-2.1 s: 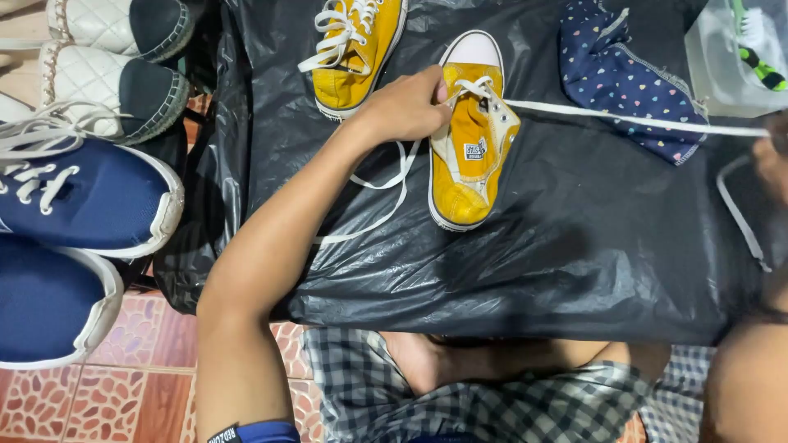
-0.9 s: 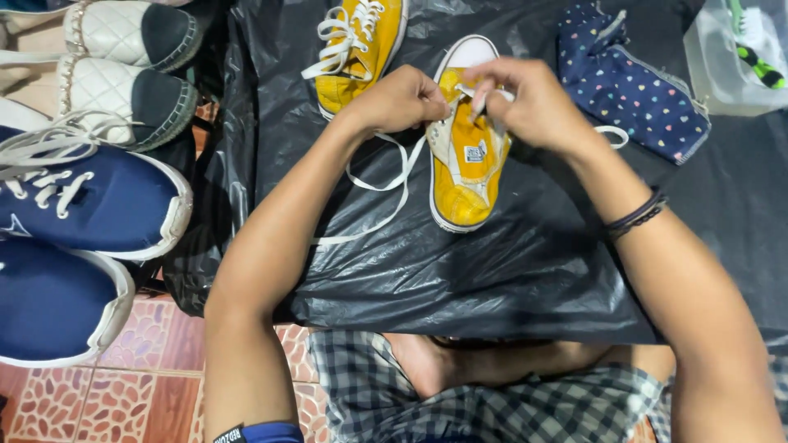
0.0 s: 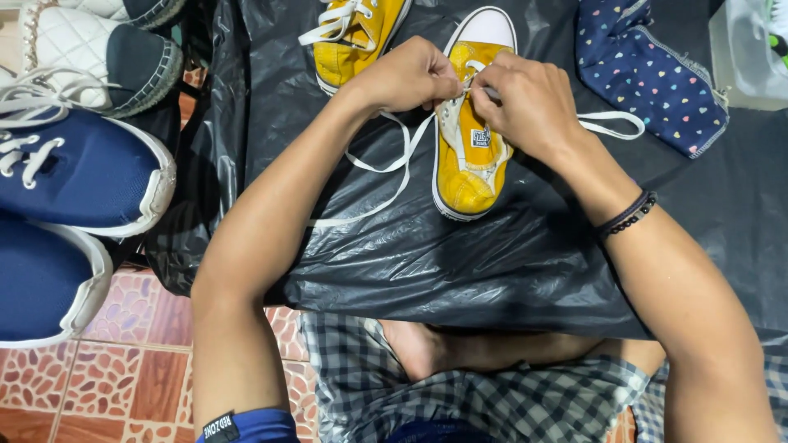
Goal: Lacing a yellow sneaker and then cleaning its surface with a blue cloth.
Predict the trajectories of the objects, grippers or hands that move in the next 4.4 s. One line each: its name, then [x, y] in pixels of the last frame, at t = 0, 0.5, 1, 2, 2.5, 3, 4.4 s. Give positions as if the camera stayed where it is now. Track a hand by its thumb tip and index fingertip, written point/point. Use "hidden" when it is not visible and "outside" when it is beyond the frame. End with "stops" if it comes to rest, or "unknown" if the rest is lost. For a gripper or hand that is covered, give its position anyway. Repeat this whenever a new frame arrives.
white shoelace: [468, 86] [469, 81] [469, 85] [471, 91] [474, 88] [473, 80] [488, 84]
left hand: [455, 89]/[448, 104] [457, 94]/[454, 100] [436, 66]/[429, 73] outside/[360, 3] [431, 88]/[419, 91] [377, 71]/[373, 63] [463, 97]/[445, 81]
right hand: [483, 89]/[489, 89] [479, 93]/[486, 97] [485, 109]/[484, 69] [492, 110]/[508, 85] [522, 104]/[526, 61] [526, 102]/[523, 59] [526, 109]/[535, 119]

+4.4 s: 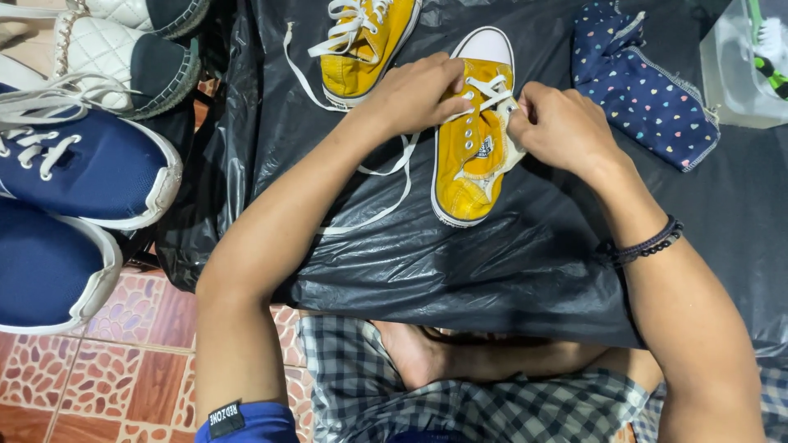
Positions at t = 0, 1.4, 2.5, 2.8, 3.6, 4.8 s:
yellow sneaker: [474, 127] [473, 129] [475, 129] [475, 129] [474, 126] [465, 148]
white shoelace: [488, 94] [481, 95] [486, 90] [486, 89] [472, 94] [470, 105]
left hand: [464, 105]/[448, 90] [437, 117]/[433, 115] [454, 112]/[445, 110] [452, 110]/[444, 109] [425, 128]/[410, 119] [470, 127]/[476, 100]
right hand: [523, 117]/[533, 127] [516, 115]/[525, 130] [508, 88]/[509, 91] [511, 89]/[512, 89] [523, 111]/[530, 126] [478, 122]/[477, 119]

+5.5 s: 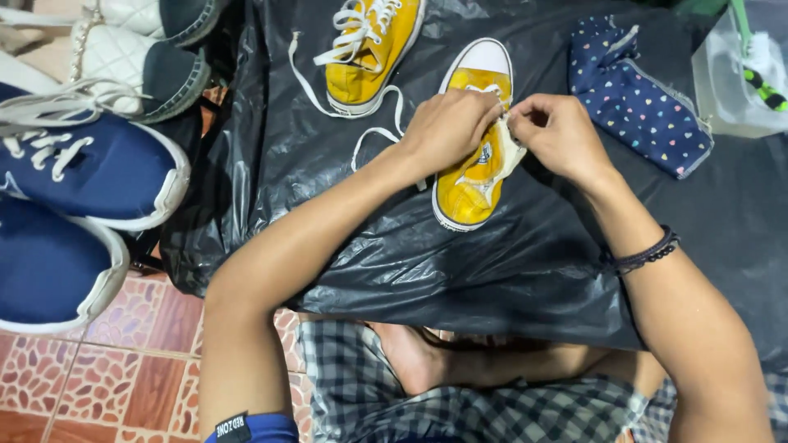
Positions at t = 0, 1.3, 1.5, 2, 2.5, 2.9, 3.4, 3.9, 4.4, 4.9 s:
yellow sneaker: [477, 138] [474, 135] [474, 137] [484, 134] [484, 134] [487, 126] [483, 132] stops
white shoelace: [490, 96] [482, 95] [483, 96] [510, 107] [496, 99] [494, 90] [490, 99] stops
left hand: [495, 104]/[481, 127] [485, 114]/[488, 120] [484, 116]/[489, 122] [508, 148]/[493, 96] [462, 136]/[474, 76] [473, 122]/[453, 131] [455, 118]/[437, 134] [468, 78]/[471, 56] [479, 58]/[475, 43] [480, 115]/[466, 109]
right hand: [513, 125]/[510, 122] [521, 116]/[505, 102] [521, 119]/[506, 110] [677, 146]/[690, 143] outside [532, 117]/[523, 98] [668, 135]/[672, 137] [704, 149]/[711, 115] [522, 121]/[522, 106] [528, 112]/[528, 112]

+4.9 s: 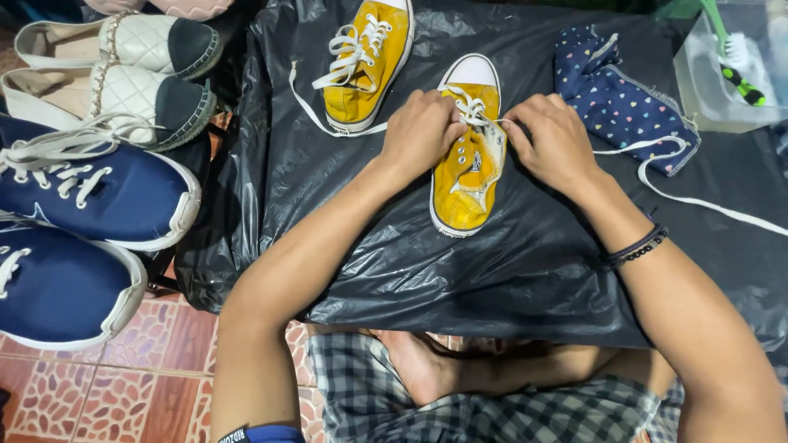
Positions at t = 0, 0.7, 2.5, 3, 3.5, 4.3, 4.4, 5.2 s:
white shoelace: [473, 113] [475, 112] [464, 112] [462, 113] [463, 116] [446, 115] [444, 113] [449, 119]
left hand: [463, 130]/[450, 124] [470, 127]/[457, 139] [363, 83]/[360, 70] [353, 62]/[337, 45] [457, 149]/[433, 135] [433, 143]/[432, 137] [432, 143]/[432, 140] [431, 142]/[427, 152]
right hand: [508, 125]/[509, 125] [508, 128]/[510, 129] [653, 84]/[655, 90] unknown

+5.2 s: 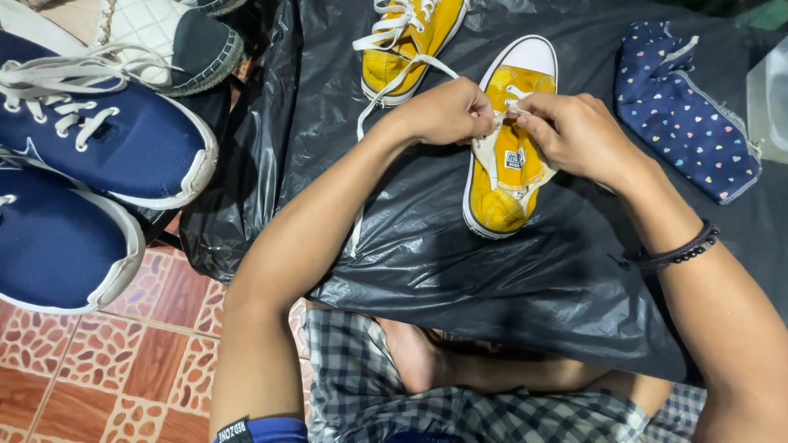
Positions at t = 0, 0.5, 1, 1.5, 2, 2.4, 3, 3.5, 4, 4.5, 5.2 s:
yellow sneaker: [508, 138] [507, 141] [508, 140] [509, 139] [509, 138] [519, 142] [516, 144] [518, 149] [521, 145] [518, 138] [565, 163]
white shoelace: [512, 106] [519, 107] [520, 107] [519, 105] [517, 101] [539, 114] [574, 149] [531, 120] [532, 114] [539, 110] [585, 133]
left hand: [485, 129]/[477, 139] [489, 130]/[485, 142] [495, 125]/[481, 144] [491, 123]/[482, 142] [494, 126]/[489, 131] [473, 48]/[458, 62] outside/[47, 336] [495, 137]/[480, 135] [440, 112]/[448, 93] [464, 65]/[448, 73] outside
right hand: [525, 121]/[522, 115] [520, 133]/[533, 139] [518, 135]/[530, 140] [518, 132]/[529, 140] [512, 132]/[523, 136] [557, 134]/[564, 127] [545, 141]/[570, 128] [566, 143]/[569, 101] [571, 139]/[570, 102] [555, 143]/[560, 97] [525, 192]/[511, 119]

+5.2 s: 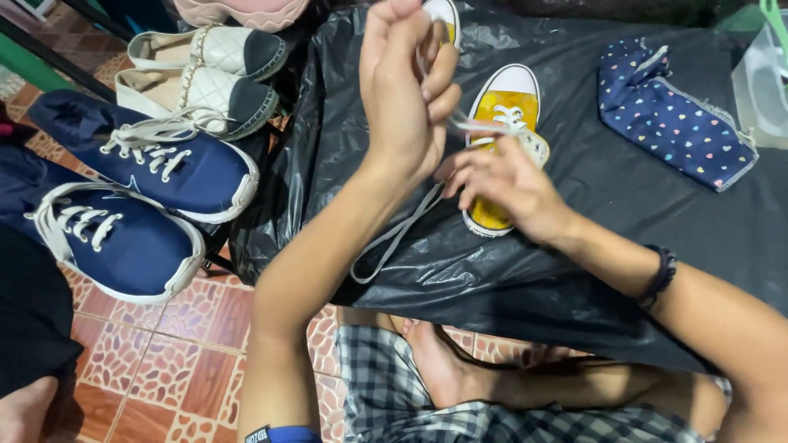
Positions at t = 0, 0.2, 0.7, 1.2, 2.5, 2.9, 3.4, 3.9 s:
yellow sneaker: [502, 141] [502, 141] [502, 141] [502, 141] [489, 142] [484, 143] [489, 151] [488, 153]
white shoelace: [502, 122] [489, 122] [439, 120] [518, 119] [507, 115] [510, 109] [519, 119] [524, 126]
left hand: [420, 19]/[416, 15] [422, 59]/[413, 52] [528, 118]/[541, 101] [519, 107]/[536, 93] [526, 136]/[521, 130] [526, 135]/[520, 132] [485, 168]/[502, 105] [481, 144]/[470, 151]
right hand: [477, 176]/[464, 125] [538, 95]/[515, 97] [518, 123]/[508, 142] [532, 95]/[530, 110] [549, 147]/[544, 142] [559, 141]/[562, 143] unknown

